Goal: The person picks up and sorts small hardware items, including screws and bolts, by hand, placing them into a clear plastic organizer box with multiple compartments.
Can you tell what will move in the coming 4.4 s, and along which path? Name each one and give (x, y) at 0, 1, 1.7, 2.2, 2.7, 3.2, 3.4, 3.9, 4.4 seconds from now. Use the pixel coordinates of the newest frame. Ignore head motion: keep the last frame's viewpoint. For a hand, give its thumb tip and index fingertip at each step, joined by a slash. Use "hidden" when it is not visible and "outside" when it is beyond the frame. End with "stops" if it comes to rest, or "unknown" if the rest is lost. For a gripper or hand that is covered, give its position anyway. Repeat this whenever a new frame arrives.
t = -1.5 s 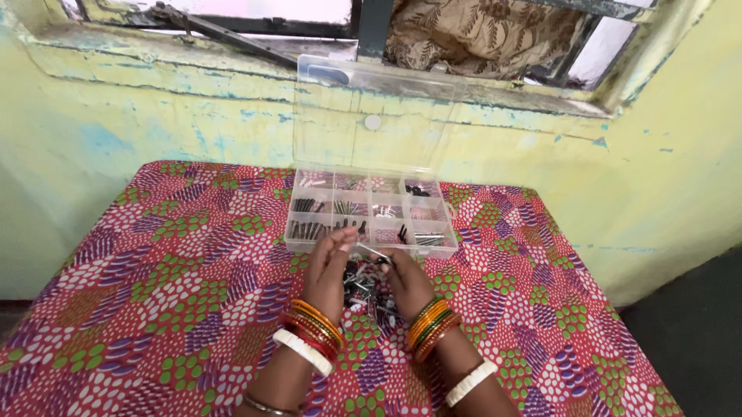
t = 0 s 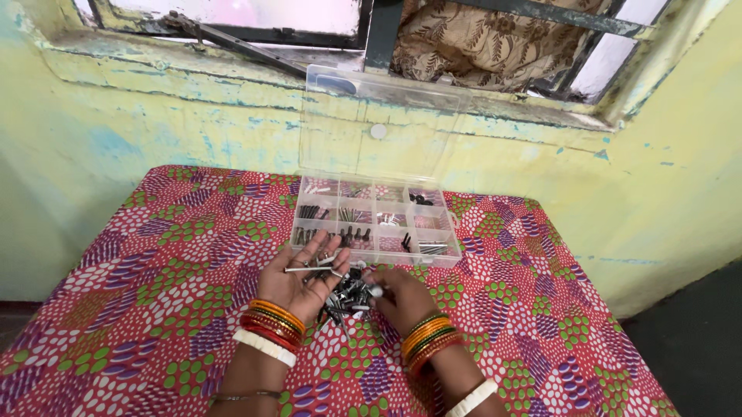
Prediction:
long silver bolt: (308, 269) (304, 263) (313, 266) (329, 270) (353, 279) (398, 259) (411, 251) (442, 237) hidden
small handful of screws: (323, 264) (316, 267) (322, 268) (337, 275) (346, 285) (339, 272) (339, 267) stops
left hand: (290, 242)/(325, 235) (280, 238)/(315, 233) (298, 243)/(329, 241) (312, 246)/(351, 245) (332, 247)/(366, 256) (310, 239)/(353, 240) stops
right hand: (373, 302)/(370, 280) (368, 292)/(360, 287) (394, 299)/(367, 296) (385, 295)/(366, 285) (359, 288)/(358, 276) (392, 265)/(401, 252) (401, 262)/(410, 237) (455, 232)/(466, 221) (441, 233)/(432, 226)

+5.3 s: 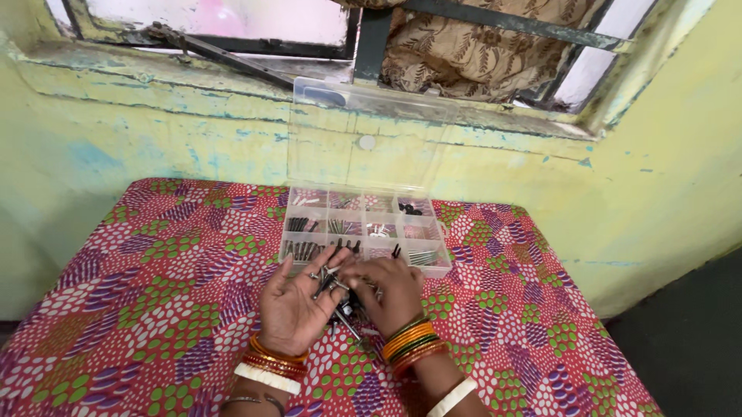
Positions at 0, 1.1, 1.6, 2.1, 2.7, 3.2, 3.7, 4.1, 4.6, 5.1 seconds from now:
small handful of screws: (328, 281) (340, 292) (342, 291) (334, 284) (332, 282) (333, 280) (336, 285) (334, 287) (336, 286) (328, 279)
thin silver screw: hidden (355, 275) (364, 272) (372, 269) (371, 268) (365, 272) (368, 270) (365, 275) (370, 272) (383, 269)
white plastic wall plug: hidden (350, 282) (350, 281) (343, 270) (339, 268) (339, 265) (343, 271) (341, 273) (344, 271) (334, 263)
left hand: (288, 254)/(337, 247) (305, 257)/(355, 263) (303, 258)/(352, 267) (291, 254)/(346, 257) (287, 257)/(340, 255) (288, 256)/(340, 254) (292, 256)/(347, 257) (294, 254)/(345, 258) (289, 254)/(347, 258) (278, 251)/(336, 251)
right hand: (359, 286)/(350, 275) (369, 279)/(366, 268) (367, 280)/(360, 264) (377, 276)/(383, 259) (372, 280)/(379, 260) (368, 283)/(376, 259) (370, 280)/(373, 259) (363, 286)/(366, 267) (372, 279)/(371, 265) (379, 270)/(377, 261)

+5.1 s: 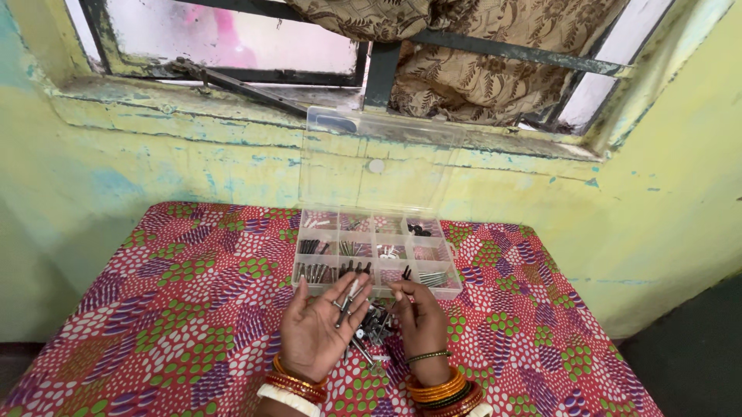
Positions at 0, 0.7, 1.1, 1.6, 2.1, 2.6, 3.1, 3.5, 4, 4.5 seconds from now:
small handful of screws: (348, 303) (360, 312) (355, 321) (352, 318) (357, 311) (358, 323) (348, 311) stops
thin silver screw: (401, 293) (400, 291) (342, 255) hidden hidden hidden hidden hidden hidden hidden
white plastic wall plug: (354, 287) (367, 300) (367, 300) (367, 299) (367, 298) (372, 310) (397, 290) (351, 224) hidden hidden
left hand: (300, 276)/(355, 275) (303, 282)/(367, 289) (300, 286)/(365, 289) (295, 284)/(364, 284) (290, 278)/(367, 280) (302, 281)/(373, 290) (283, 282)/(357, 278) stops
right hand: (397, 294)/(395, 285) (396, 295)/(398, 279) (346, 262)/(351, 253) (358, 264)/(360, 258) (388, 305)/(386, 289) (380, 311)/(376, 302) (401, 295)/(401, 280) (354, 229)/(353, 216) (347, 223)/(343, 216) (378, 318)/(371, 307)

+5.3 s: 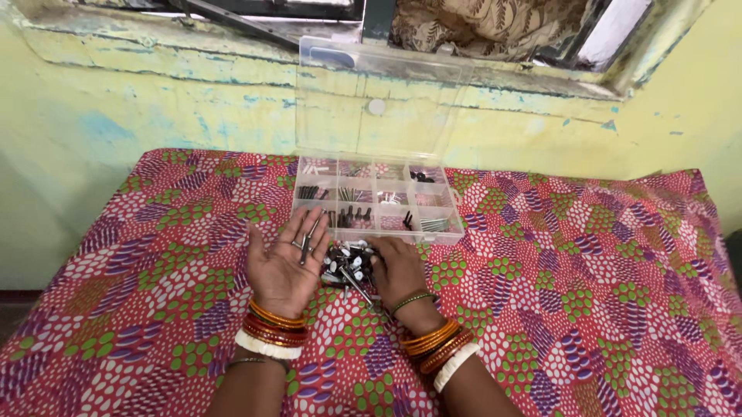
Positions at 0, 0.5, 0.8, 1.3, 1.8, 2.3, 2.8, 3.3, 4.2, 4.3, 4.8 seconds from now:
small handful of screws: (306, 246) (304, 253) (310, 255) (311, 255) (308, 256) (307, 253) (331, 257) (341, 269) stops
left hand: (247, 224)/(307, 208) (255, 229)/(304, 215) (263, 229)/(311, 217) (261, 228)/(312, 218) (257, 229)/(308, 216) (256, 228)/(308, 215) (267, 219)/(343, 221) (291, 220)/(360, 236) (299, 218)/(361, 235) stops
right hand: (375, 258)/(369, 239) (375, 261)/(366, 244) (385, 279)/(380, 254) (378, 280)/(373, 260) (367, 323)/(353, 322) (357, 306)/(340, 299) (369, 257)/(360, 242) (367, 268)/(366, 257) (354, 181)/(359, 175) (355, 186)/(359, 182) (364, 182)/(368, 180)

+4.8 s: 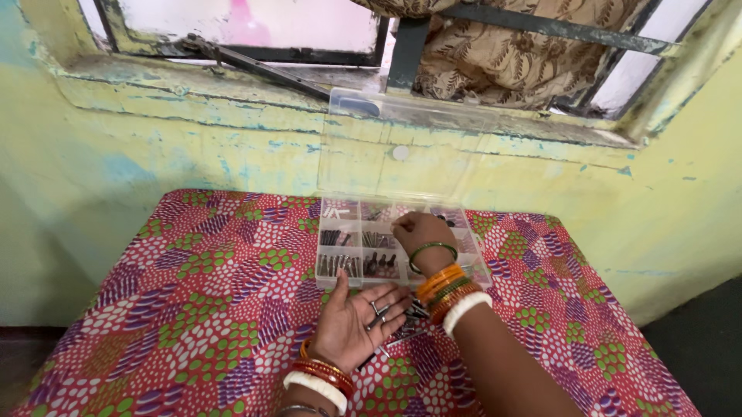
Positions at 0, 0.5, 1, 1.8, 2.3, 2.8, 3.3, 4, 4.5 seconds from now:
small handful of screws: (378, 317) (390, 325) (386, 325) (389, 321) (391, 318) (398, 321) (396, 315) stops
long dark screw: hidden hidden (387, 330) (355, 235) (347, 240) (347, 240) (347, 240) (347, 240) hidden
left hand: (338, 269)/(398, 286) (347, 272)/(411, 294) (347, 272)/(408, 294) (346, 270)/(407, 280) (344, 266)/(407, 285) (343, 270)/(414, 287) (341, 267)/(413, 284) (339, 266)/(406, 283) (335, 270)/(404, 280)
right hand: (395, 229)/(399, 227) (417, 322)/(408, 307) (398, 332)/(397, 322) (358, 224)/(367, 219) (383, 244)/(388, 238) (409, 322)/(404, 305) (413, 311)/(417, 300) (400, 202)/(394, 197) (403, 315)/(396, 298)

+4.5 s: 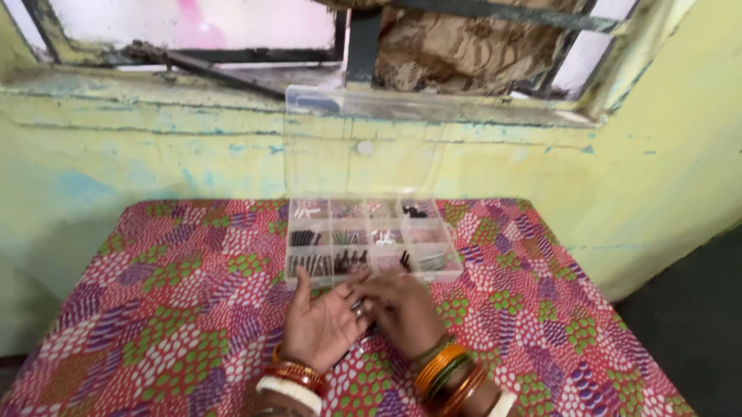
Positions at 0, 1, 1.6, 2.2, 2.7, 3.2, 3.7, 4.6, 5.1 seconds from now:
pile of mixed screws and bolts: (384, 308) (384, 308) (384, 308) (365, 309) (368, 306) (371, 327) (378, 323) stops
left hand: (296, 267)/(367, 270) (301, 265)/(369, 272) (313, 265)/(369, 270) (335, 280)/(337, 277) (357, 285)/(351, 281) (341, 286)/(354, 281) (378, 305)/(358, 290) (374, 300)/(356, 294) (361, 295)/(355, 293)
right hand: (367, 305)/(359, 289) (398, 210)/(399, 205) (406, 261)/(401, 253) (386, 308)/(383, 282) (380, 311)/(375, 283) (390, 306)/(376, 290) stops

